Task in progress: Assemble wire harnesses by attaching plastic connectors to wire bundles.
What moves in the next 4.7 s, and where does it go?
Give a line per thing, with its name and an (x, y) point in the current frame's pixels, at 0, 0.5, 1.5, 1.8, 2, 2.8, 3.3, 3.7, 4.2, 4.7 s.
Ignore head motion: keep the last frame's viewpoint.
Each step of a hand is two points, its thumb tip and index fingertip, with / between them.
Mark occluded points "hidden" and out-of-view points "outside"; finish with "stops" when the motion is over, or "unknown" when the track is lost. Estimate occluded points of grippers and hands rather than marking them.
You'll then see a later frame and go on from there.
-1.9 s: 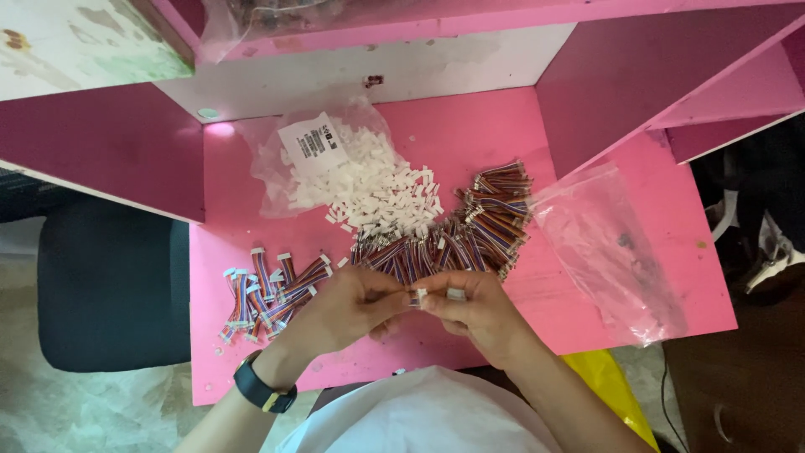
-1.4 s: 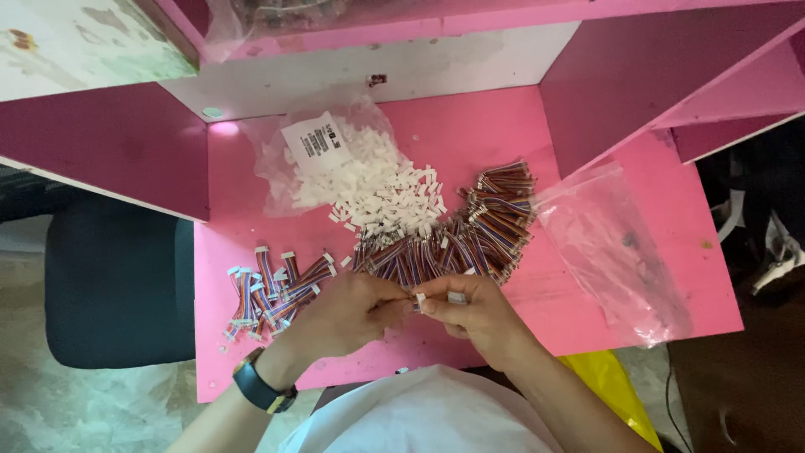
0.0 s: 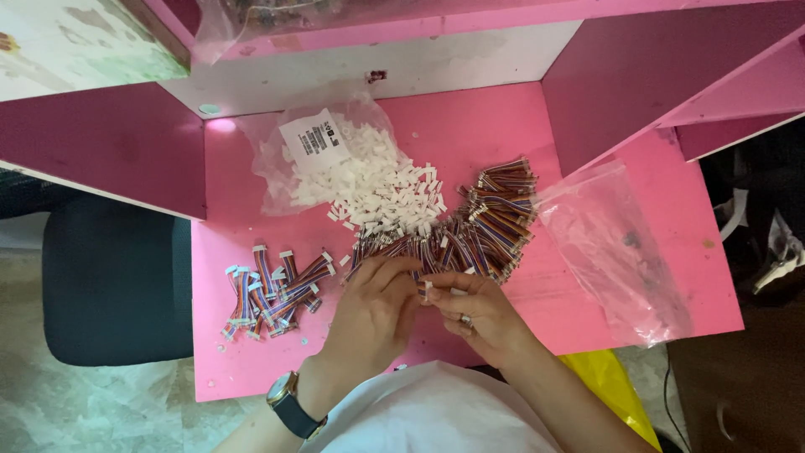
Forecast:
multicolored wire bundle: (416, 296) (291, 288) hidden hidden hidden hidden hidden hidden hidden hidden
multicolored wire bundle: hidden hidden (406, 259) (423, 261) (423, 264) (421, 300) (425, 301) (426, 305) (420, 311) (417, 292)
handful of white connectors: (458, 292) (447, 290) (430, 286) (454, 294) (452, 304) hidden hidden hidden hidden hidden
left hand: (413, 301)/(418, 295) (307, 288)/(302, 274) (417, 266)/(391, 274) (398, 258)/(397, 278) (439, 282)/(439, 293) (442, 282)/(440, 306) (445, 281)/(443, 307) (445, 282)/(446, 308) (439, 275)/(447, 293) (435, 272)/(442, 294)
right hand: (436, 298)/(427, 284) (449, 249)/(446, 242) (410, 248)/(401, 266) (428, 274)/(429, 288) (425, 288)/(425, 295) (442, 256)/(431, 262) (445, 257)/(437, 265) (442, 252)/(432, 271) (438, 254)/(428, 254) (437, 255)/(428, 257)

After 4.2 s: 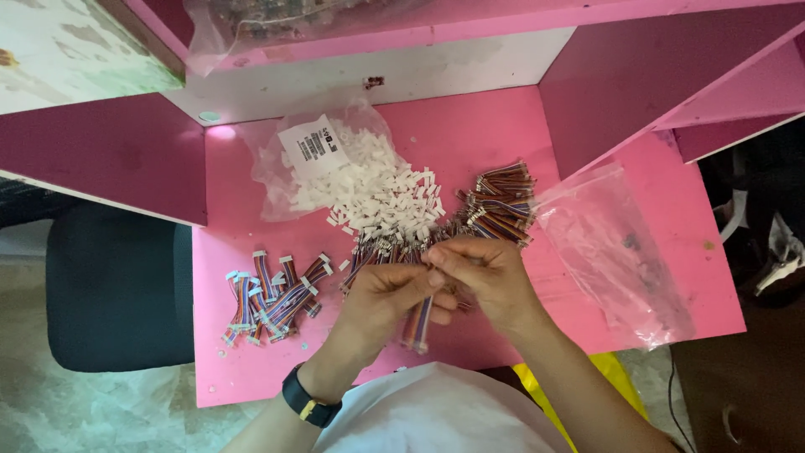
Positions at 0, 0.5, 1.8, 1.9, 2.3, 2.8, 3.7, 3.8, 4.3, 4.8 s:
multicolored wire bundle: (419, 315) (416, 295) (392, 319) (390, 319) (387, 324) (384, 320) (398, 305) (400, 303) (401, 305) (393, 302)
white plastic connector: (429, 260) (423, 260) (438, 293) (435, 293) (434, 292) (429, 292) (419, 294) (419, 296) (420, 295) (416, 301)
left hand: (437, 279)/(446, 297) (433, 275)/(441, 297) (412, 309)/(423, 311) (412, 309)/(421, 314) (414, 310)/(424, 315) (411, 304)/(417, 312) (410, 303)/(413, 311) (409, 310)/(414, 320) (403, 303)/(408, 322) (394, 316)/(392, 337)
right hand: (437, 257)/(427, 258) (436, 258)/(427, 260) (452, 292)/(434, 278) (448, 293)/(431, 279) (447, 294)/(431, 278) (443, 293)/(426, 278) (422, 305)/(420, 291) (420, 305)/(419, 291) (425, 306)/(417, 292) (421, 308)/(415, 298)

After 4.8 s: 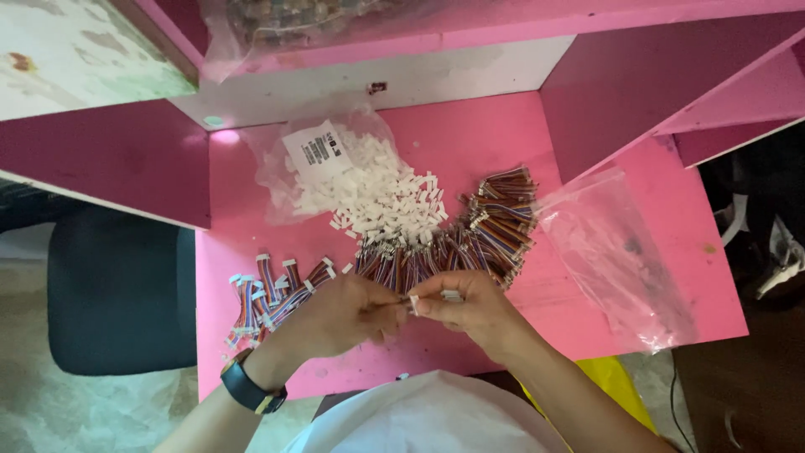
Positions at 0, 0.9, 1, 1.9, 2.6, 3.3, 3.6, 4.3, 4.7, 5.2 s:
multicolored wire bundle: (392, 305) (291, 281) (295, 275) (296, 267) stops
multicolored wire bundle: hidden hidden hidden (416, 252) (416, 315) (389, 302) (400, 323) (393, 319) (381, 322) (381, 321)
white plastic connector: hidden hidden hidden hidden (426, 273) (407, 262) (430, 288) (435, 296) stops
handful of white connectors: (452, 296) hidden hidden hidden hidden (450, 286) (450, 290) (458, 289) (465, 304) (463, 303)
left hand: (393, 318)/(391, 339) (304, 283)/(302, 270) (314, 283)/(311, 263) (414, 268)/(420, 275) (431, 299)/(433, 317) (395, 282)/(409, 279) (418, 305)/(428, 302) (420, 312)/(433, 313) (414, 311)/(420, 317) (414, 309)/(419, 314)
right hand: (420, 310)/(414, 300) (510, 252)/(517, 245) (503, 253)/(515, 245) (437, 290)/(421, 295) (428, 265)/(435, 294) (447, 271)/(430, 255) (442, 271)/(430, 260) (445, 301)/(431, 288) stops

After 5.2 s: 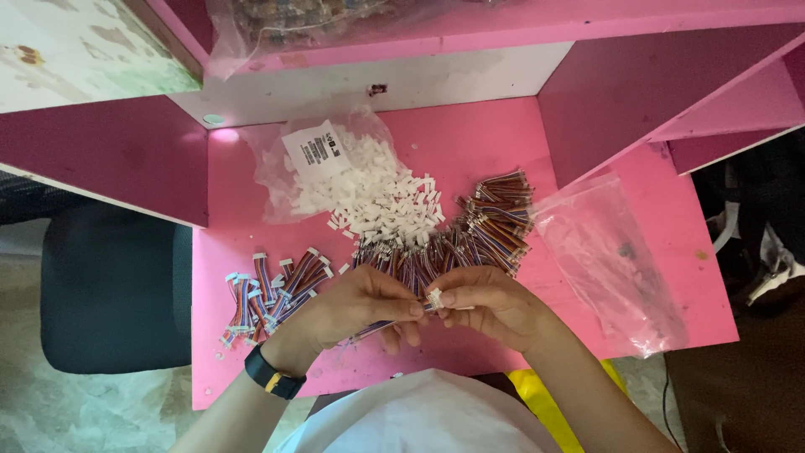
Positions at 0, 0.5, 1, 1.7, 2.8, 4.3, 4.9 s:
multicolored wire bundle: (384, 323) (388, 320) (399, 306) (406, 310) (400, 309) hidden hidden
multicolored wire bundle: hidden hidden hidden hidden hidden (446, 276) (409, 275)
left hand: (416, 311)/(422, 317) (416, 310)/(417, 317) (411, 313)/(410, 325) (413, 297)/(419, 314) (400, 321)/(405, 330) (451, 280)/(460, 290) (407, 266)/(423, 261)
right hand: (447, 302)/(434, 290) (445, 298)/(436, 286) (424, 316)/(424, 302) (436, 298)/(427, 289) (423, 318)/(418, 306) (449, 299)/(464, 308) (420, 311)/(422, 327)

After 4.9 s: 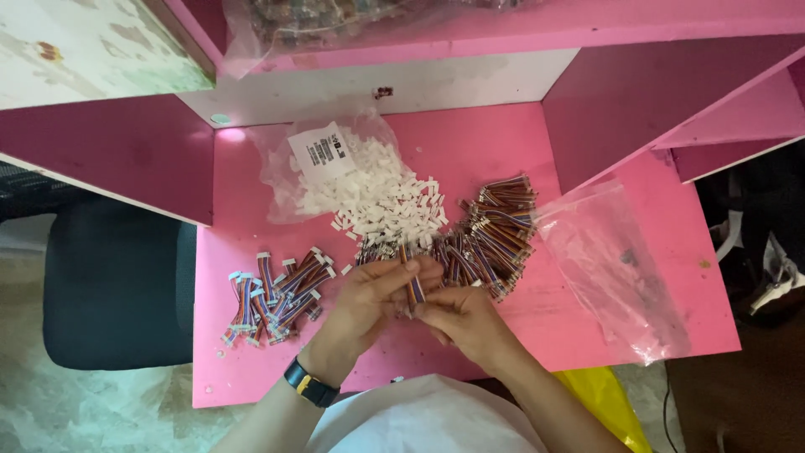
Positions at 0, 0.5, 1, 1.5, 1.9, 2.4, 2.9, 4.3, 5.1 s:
multicolored wire bundle: (413, 277) (414, 315) (412, 319) (408, 327) (410, 323) (392, 301) (397, 331) (381, 331) (404, 314)
white plastic connector: hidden (429, 273) (430, 277) (426, 280) (431, 277) (414, 271) (432, 302) (432, 306) (432, 299)
handful of white connectors: hidden hidden hidden hidden hidden (445, 280) (458, 308) hidden (466, 294)
left hand: (410, 267)/(427, 263) (432, 300)/(434, 306) (429, 300)/(432, 316) (433, 306)/(423, 329) (427, 300)/(430, 319) (403, 283)/(414, 280) (413, 318)/(424, 316) (414, 322)/(418, 325) (415, 309)/(424, 321)
right hand: (423, 313)/(424, 328) (436, 270)/(427, 284) (443, 275)/(441, 289) (435, 274)/(436, 301) (432, 273)/(428, 288) (442, 291)/(429, 265) (437, 282)/(437, 287) (446, 309)/(434, 297) (438, 305)/(433, 296)

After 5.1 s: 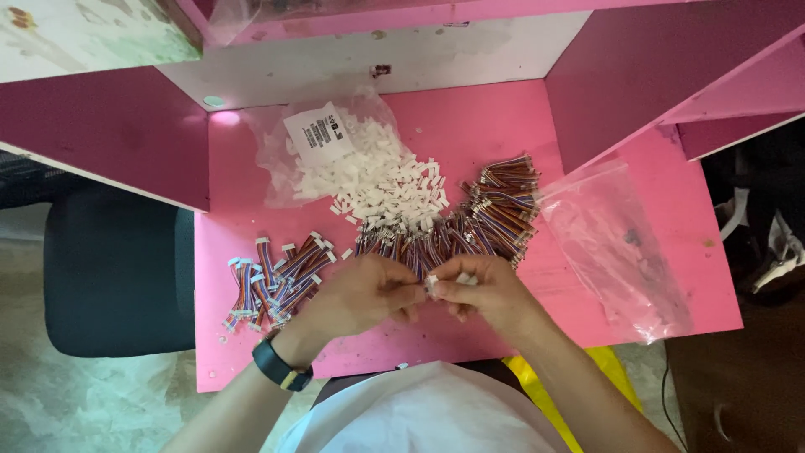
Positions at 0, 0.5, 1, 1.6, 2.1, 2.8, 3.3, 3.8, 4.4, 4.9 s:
multicolored wire bundle: (402, 299) (408, 291) (397, 288) (296, 266) hidden hidden hidden hidden hidden hidden
multicolored wire bundle: hidden hidden hidden (447, 293) (446, 271) (427, 245) (410, 263) (412, 303) (402, 300) (391, 294)
handful of white connectors: (465, 279) (463, 277) (450, 284) hidden hidden hidden hidden hidden hidden (459, 280)
left hand: (414, 294)/(423, 306) (404, 288)/(410, 306) (405, 298)/(392, 323) (307, 265)/(301, 252) (447, 300)/(442, 305) (418, 262)/(424, 265) (410, 253)/(415, 277) (429, 280)/(434, 293) (420, 272)/(428, 276) (406, 275)/(416, 277)
right hand: (437, 291)/(432, 282) (431, 290)/(429, 278) (421, 295)/(417, 284) (456, 302)/(463, 297) (468, 257)/(471, 258) (429, 279)/(432, 296) (425, 299)/(420, 305) (440, 251)/(434, 272) (432, 254)/(425, 254) (451, 256)/(437, 246)

